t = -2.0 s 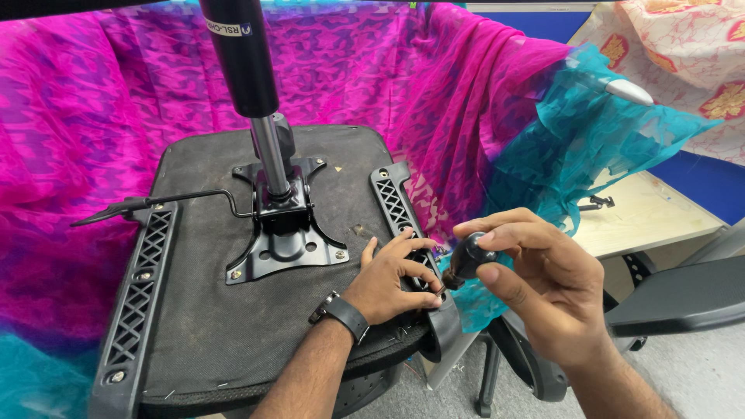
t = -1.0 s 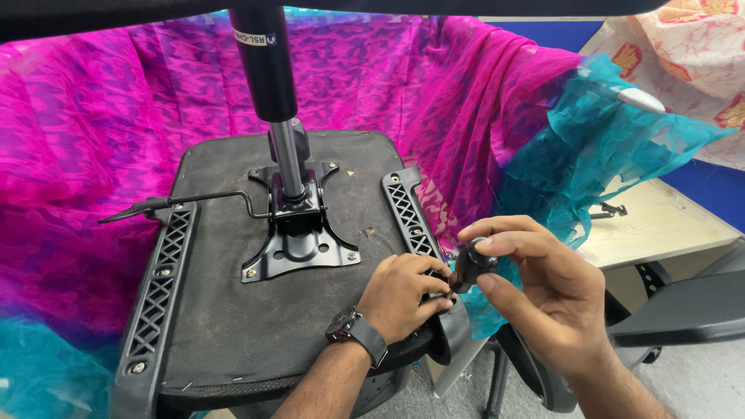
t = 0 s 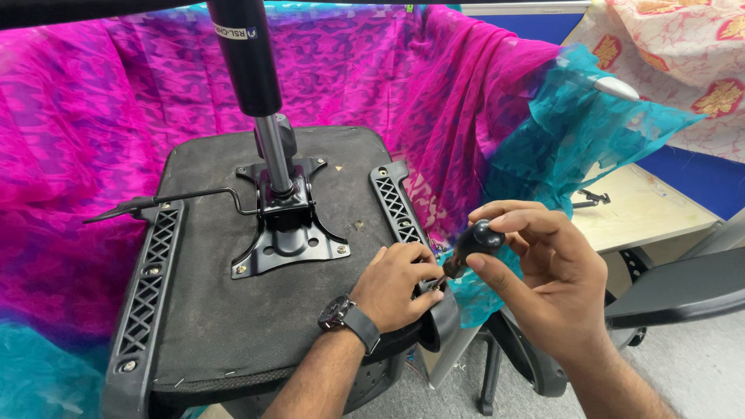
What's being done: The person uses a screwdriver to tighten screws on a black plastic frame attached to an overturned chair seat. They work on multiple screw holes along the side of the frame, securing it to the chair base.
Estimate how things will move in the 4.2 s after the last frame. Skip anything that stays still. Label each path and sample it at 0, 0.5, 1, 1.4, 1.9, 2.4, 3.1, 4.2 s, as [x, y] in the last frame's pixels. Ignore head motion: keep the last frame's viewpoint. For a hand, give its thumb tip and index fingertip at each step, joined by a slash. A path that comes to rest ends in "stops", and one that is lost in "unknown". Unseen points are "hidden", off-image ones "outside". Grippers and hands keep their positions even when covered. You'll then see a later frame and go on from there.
black-handled screwdriver: [473, 247] [479, 251] [477, 260] [478, 248] [478, 246] [476, 240] [492, 251] [480, 244]
right hand: [479, 263]/[498, 225] [476, 272]/[508, 227] [471, 284]/[499, 238] [488, 268]/[498, 228] [479, 268]/[490, 225] [480, 259]/[501, 219] [470, 262]/[486, 216] [478, 263]/[499, 218]

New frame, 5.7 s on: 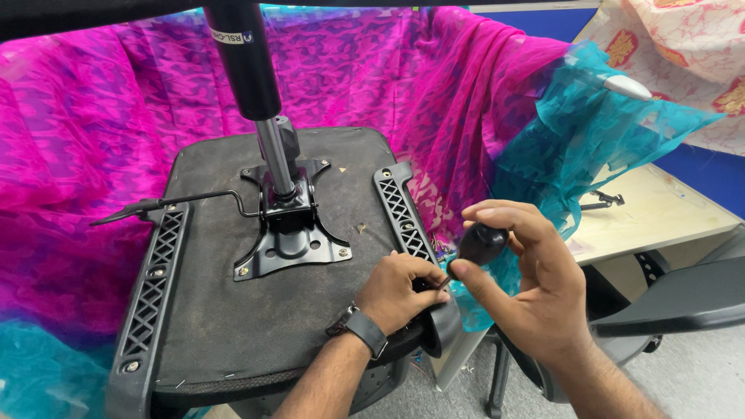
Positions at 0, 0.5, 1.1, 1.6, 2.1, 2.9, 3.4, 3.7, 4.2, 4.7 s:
black-handled screwdriver: [475, 249] [478, 240] [499, 230] [478, 218] [464, 172] [437, 168] [421, 162] [412, 163] [417, 172] [410, 163]
left hand: [448, 297]/[444, 285] [452, 294]/[440, 285] [446, 289]/[433, 280] [371, 245]/[373, 235] [393, 245]/[389, 226] [419, 241]/[414, 221] [414, 242]/[409, 216] [407, 243]/[405, 215] [406, 245]/[404, 220] [408, 246]/[405, 221]
right hand: [462, 270]/[487, 215] [475, 261]/[503, 208] [499, 240]/[551, 198] [480, 216]/[527, 182] [462, 173]/[497, 139] [426, 148]/[453, 134] [414, 136]/[436, 126] [413, 136]/[417, 125] [434, 133]/[425, 144] [429, 112]/[415, 125]

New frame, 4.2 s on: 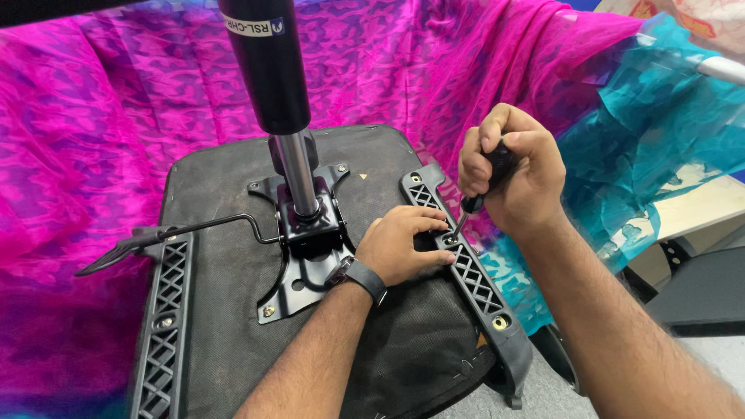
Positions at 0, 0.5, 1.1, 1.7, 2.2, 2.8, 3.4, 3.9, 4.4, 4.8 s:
black-handled screwdriver: [484, 183] [473, 171] [489, 181] [485, 183] [472, 178] [487, 184] [438, 179] [484, 185] [484, 198] [495, 193]
right hand: [508, 133]/[493, 146] [500, 105]/[478, 122] [517, 110]/[500, 144] [534, 104]/[506, 145] [496, 106]/[484, 140] [541, 101]/[515, 148] [432, 163]/[437, 142] [518, 149]/[510, 153] [557, 111]/[533, 166] [579, 92]/[563, 149]

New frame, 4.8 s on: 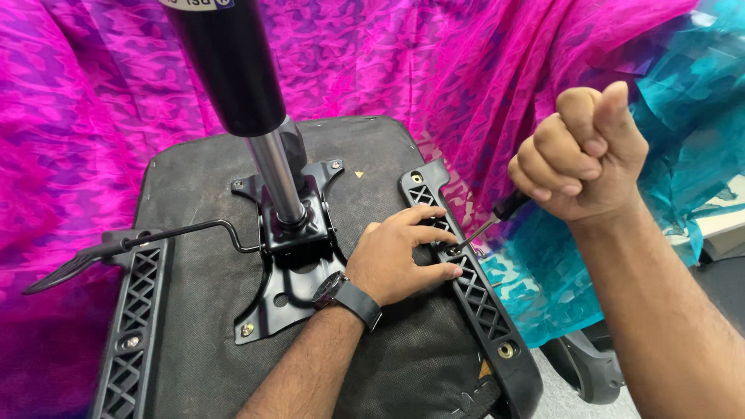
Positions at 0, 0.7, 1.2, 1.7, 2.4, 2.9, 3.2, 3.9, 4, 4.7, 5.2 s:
black-handled screwdriver: [512, 203] [503, 202] [490, 216] [502, 193] [496, 200] [501, 197] [496, 204] [494, 184] stops
left hand: [457, 276]/[452, 243] [462, 274]/[424, 208] [463, 273]/[424, 206] [462, 272]/[424, 206] [461, 273]/[426, 207] [462, 274]/[425, 208] [462, 274]/[426, 208] [462, 273]/[427, 208] [463, 273]/[427, 207] [463, 273]/[427, 206] [459, 260]/[453, 207]
right hand: [628, 80]/[601, 152] [572, 86]/[560, 168] [564, 114]/[566, 172] [541, 109]/[552, 138] [541, 106]/[551, 125] [522, 115]/[555, 149] [532, 109]/[551, 150] [480, 123]/[510, 127] [488, 133]/[536, 111] [495, 139]/[537, 144] [502, 145]/[536, 128]

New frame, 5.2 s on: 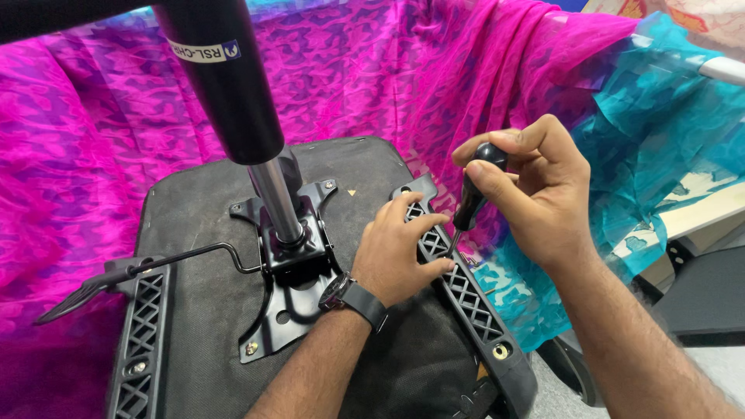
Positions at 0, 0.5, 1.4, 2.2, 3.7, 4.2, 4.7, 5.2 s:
black-handled screwdriver: [473, 196] [462, 195] [476, 213] [488, 209] [484, 190] [477, 198] [465, 187] [473, 195]
left hand: [448, 269]/[440, 220] [452, 252]/[455, 248] [459, 259]/[449, 252] [447, 253]/[459, 243] [450, 254]/[448, 250] [446, 244]/[459, 239] [449, 248]/[458, 250] [448, 249]/[456, 240]
right hand: [474, 163]/[502, 147] [460, 180]/[469, 150] [512, 150]/[499, 167] [516, 151]/[515, 152] [514, 131]/[498, 135] [513, 132]/[523, 152] [487, 139]/[476, 144] [499, 143]/[483, 148]

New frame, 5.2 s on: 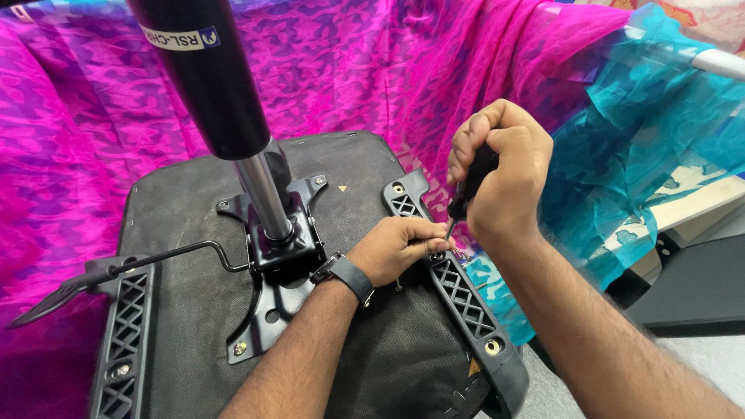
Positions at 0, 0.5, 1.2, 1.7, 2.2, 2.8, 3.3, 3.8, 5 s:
black-handled screwdriver: [469, 187] [455, 214] [480, 187] [470, 184] [470, 183] [462, 191] [462, 184] [461, 191] [477, 184]
left hand: [443, 242]/[451, 234] [446, 251]/[440, 250] [444, 251]/[441, 244] [436, 251]/[449, 241] [442, 246]/[449, 243] [441, 248]/[438, 250] [424, 247]/[451, 238] [443, 251]/[447, 247] [425, 248]/[439, 239]
right hand: [496, 133]/[479, 139] [500, 149]/[511, 165] [468, 145]/[513, 141] [477, 154]/[486, 127] [460, 137]/[499, 147] [461, 160]/[462, 143] [452, 151]/[475, 137] [432, 173]/[476, 162] [504, 140]/[491, 136]

